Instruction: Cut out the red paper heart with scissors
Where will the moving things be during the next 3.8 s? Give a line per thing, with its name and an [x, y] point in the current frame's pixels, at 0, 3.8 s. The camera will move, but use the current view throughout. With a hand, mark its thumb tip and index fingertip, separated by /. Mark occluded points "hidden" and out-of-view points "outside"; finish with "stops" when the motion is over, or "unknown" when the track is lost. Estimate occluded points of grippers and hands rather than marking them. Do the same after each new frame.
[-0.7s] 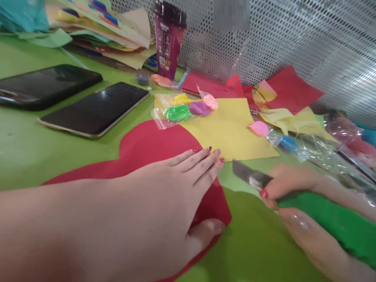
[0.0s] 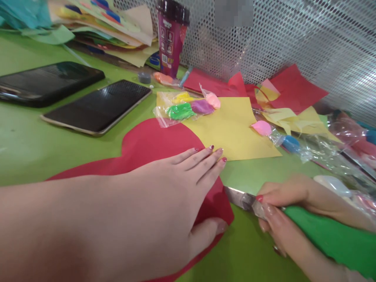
red paper heart: [162, 166] [147, 166]
green utility knife: [314, 231] [328, 228]
left hand: [224, 222]/[221, 165] [220, 234]/[218, 169]
right hand: [266, 196]/[267, 212] [269, 198]/[272, 192]

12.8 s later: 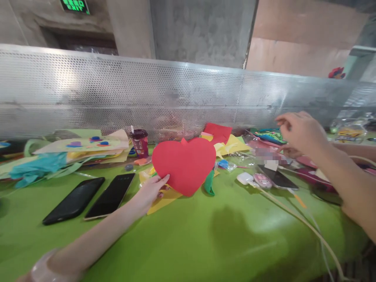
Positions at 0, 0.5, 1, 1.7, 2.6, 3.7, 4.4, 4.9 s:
red paper heart: [184, 166] [184, 165] [174, 155] [168, 149] [174, 152] [177, 156] stops
red-handled scissors: hidden hidden hidden [201, 163] [205, 167] [207, 168] stops
left hand: [170, 174]/[172, 177] [173, 173]/[172, 176] [167, 168]/[166, 168] [161, 163]/[161, 163] [171, 168]/[168, 169] [173, 172]/[173, 171] stops

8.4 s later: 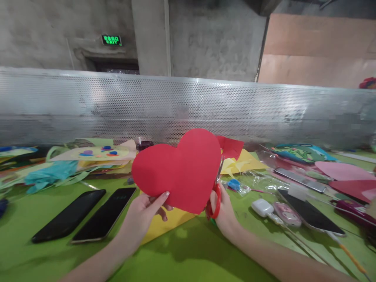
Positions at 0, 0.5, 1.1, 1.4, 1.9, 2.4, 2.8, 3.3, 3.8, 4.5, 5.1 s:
red paper heart: [180, 172] [179, 172] [172, 167] [173, 168] [176, 171] [181, 179] [183, 181] [184, 181] [184, 181] [183, 181] [180, 180]
red-handled scissors: [216, 188] [216, 186] [223, 177] [226, 174] [228, 172] [235, 171] [237, 172] [234, 173] [233, 172] [232, 172] [229, 174]
left hand: [170, 193]/[170, 196] [168, 189]/[164, 194] [155, 175]/[149, 188] [154, 174]/[147, 188] [156, 176]/[151, 190] [160, 181]/[161, 184] [161, 183]/[161, 187] [161, 183]/[160, 190] [162, 183]/[159, 191] [162, 183]/[157, 193] [158, 179]/[158, 185]
right hand: [205, 186]/[208, 191] [205, 187]/[205, 188] [212, 175]/[216, 181] [215, 172]/[220, 177] [218, 171]/[223, 176] [229, 176]/[236, 176] [231, 178]/[237, 177] [230, 179]/[235, 178] [228, 180]/[234, 179] [227, 179]/[231, 179] [225, 181]/[231, 183]

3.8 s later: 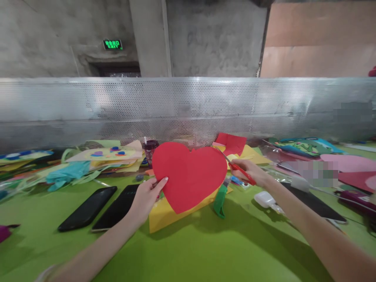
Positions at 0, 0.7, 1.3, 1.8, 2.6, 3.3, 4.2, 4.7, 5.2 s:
red paper heart: [189, 175] [188, 176] [185, 175] [182, 174] stops
red-handled scissors: [235, 166] [233, 165] [231, 168] [230, 171] [225, 174] stops
left hand: [168, 178]/[166, 185] [168, 178]/[164, 187] [165, 174]/[165, 180] [161, 172]/[163, 174] [155, 169]/[155, 177] stops
right hand: [230, 173]/[236, 172] [230, 172]/[233, 173] [227, 175]/[233, 176] [225, 176]/[232, 178] [221, 179]/[227, 181] [219, 182]/[225, 183] stops

